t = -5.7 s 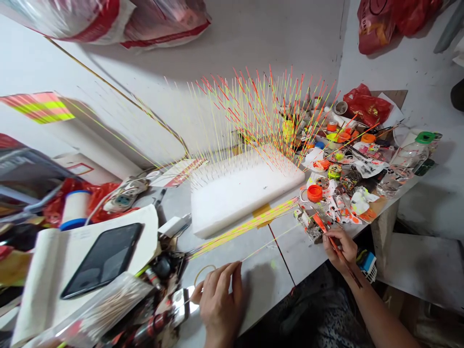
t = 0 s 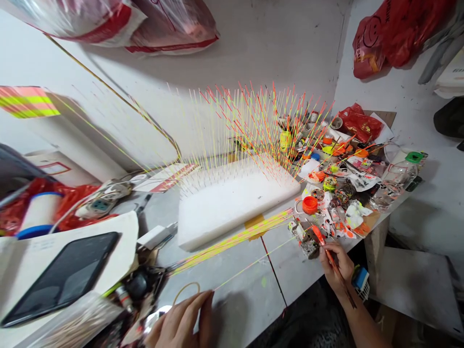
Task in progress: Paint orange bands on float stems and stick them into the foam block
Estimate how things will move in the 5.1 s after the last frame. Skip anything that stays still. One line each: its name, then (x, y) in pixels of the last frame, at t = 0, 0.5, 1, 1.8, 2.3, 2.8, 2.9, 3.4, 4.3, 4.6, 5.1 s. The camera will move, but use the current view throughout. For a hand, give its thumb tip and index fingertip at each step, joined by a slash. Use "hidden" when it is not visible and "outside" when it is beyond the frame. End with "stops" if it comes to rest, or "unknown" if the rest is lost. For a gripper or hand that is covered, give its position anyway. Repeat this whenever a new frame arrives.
orange paintbrush: (332, 263) (330, 263) (335, 263) (316, 276) (317, 275) (310, 287) (312, 287) (306, 287) (310, 286) (308, 286) (298, 297)
right hand: (323, 251)/(322, 250) (320, 250)/(320, 250) (325, 255)/(324, 256) (309, 261)/(306, 261) (311, 260)/(308, 259) (302, 273)/(299, 272) (303, 271)/(300, 271) (299, 270)/(295, 270) (301, 271)/(298, 270) (300, 270)/(297, 270) (291, 283)/(286, 283)

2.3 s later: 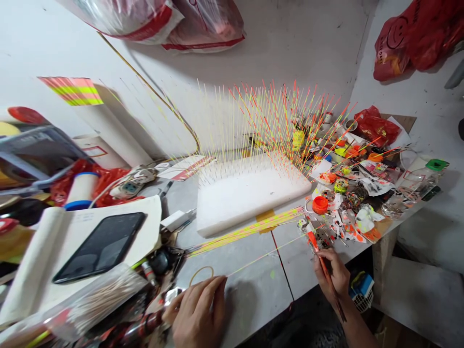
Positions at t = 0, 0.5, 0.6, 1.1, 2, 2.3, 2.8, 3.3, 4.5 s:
orange paintbrush: (326, 274) (318, 284) (320, 284) (315, 283) (318, 283) (316, 283) (307, 292) (305, 288) (296, 295)
right hand: (319, 258)/(317, 257) (311, 269)/(308, 268) (311, 268)/(308, 267) (308, 266)/(304, 265) (310, 267)/(307, 266) (309, 266)/(306, 266) (299, 278)/(295, 276) (299, 274)/(295, 271) (288, 280)/(285, 277)

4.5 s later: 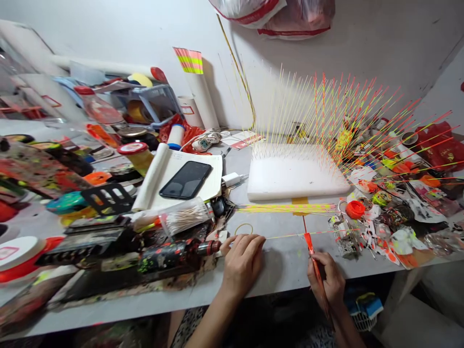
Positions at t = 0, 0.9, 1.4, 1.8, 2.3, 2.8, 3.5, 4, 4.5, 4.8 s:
orange paintbrush: (319, 277) (309, 280) (310, 281) (299, 290) (292, 284) (294, 284) (280, 290) (280, 288) (265, 294) (265, 289)
thin yellow float stem: (294, 235) (294, 236) (294, 237) (295, 236) (295, 238) (296, 237) (287, 239) (286, 240) (283, 241) (282, 242)
left hand: (259, 241)/(265, 242) (258, 241)/(265, 242) (256, 243)/(265, 243) (256, 244)/(264, 242) (256, 243)/(265, 244) (256, 243)/(265, 244) (242, 248)/(253, 245) (242, 248)/(253, 245) (237, 249)/(249, 246) (237, 250)/(248, 246)
right hand: (314, 262)/(312, 258) (304, 266)/(301, 262) (305, 269)/(302, 264) (295, 275)/(289, 275) (290, 269)/(285, 266) (291, 271)/(287, 267) (278, 274)/(273, 270) (277, 272)/(274, 268) (264, 282)/(256, 279) (264, 276)/(258, 272)

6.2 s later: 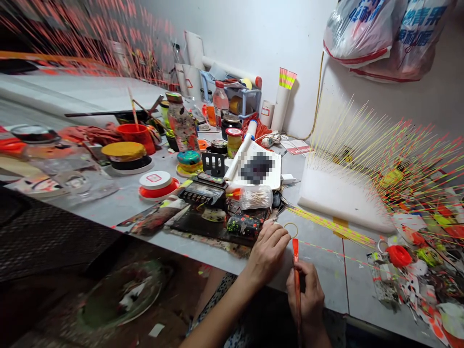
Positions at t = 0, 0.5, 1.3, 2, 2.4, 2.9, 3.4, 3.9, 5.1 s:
orange paintbrush: (297, 286) (299, 293) (338, 321) (364, 313) (375, 301) (371, 292) (374, 298) (434, 299) (442, 273)
thin yellow float stem: (326, 249) (330, 251) (372, 153) (409, 130) (368, 134) (379, 155) (378, 164) (395, 163) (395, 163)
left hand: (282, 241)/(292, 240) (283, 240)/(292, 240) (314, 253)/(307, 251) (342, 239)/(332, 234) (364, 205)/(361, 206) (361, 204)/(362, 204) (361, 205)/(360, 205) (317, 222)/(318, 219) (325, 216)/(323, 219)
right hand: (297, 273)/(294, 266) (297, 284)/(294, 279) (333, 311)/(334, 315) (357, 301)/(360, 300) (370, 295)/(371, 293) (371, 293)/(368, 291) (368, 294)/(369, 291) (428, 297)/(430, 297) (427, 263)/(417, 263)

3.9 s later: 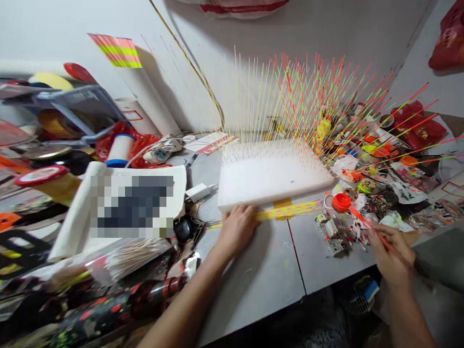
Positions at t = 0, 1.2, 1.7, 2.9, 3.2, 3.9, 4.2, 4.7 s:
orange paintbrush: (373, 230) (372, 204) (377, 235) hidden hidden (365, 274) (360, 269) (360, 269)
thin yellow float stem: hidden (277, 211) (290, 229) (303, 268) (288, 249) (291, 240) stops
left hand: (257, 220)/(259, 215) (258, 212)/(262, 213) (261, 238)/(267, 235) (258, 274)/(270, 272) (248, 265)/(260, 263) (257, 254)/(264, 250) stops
right hand: (367, 233)/(371, 228) (359, 202)/(355, 205) (368, 230)/(356, 222) unknown

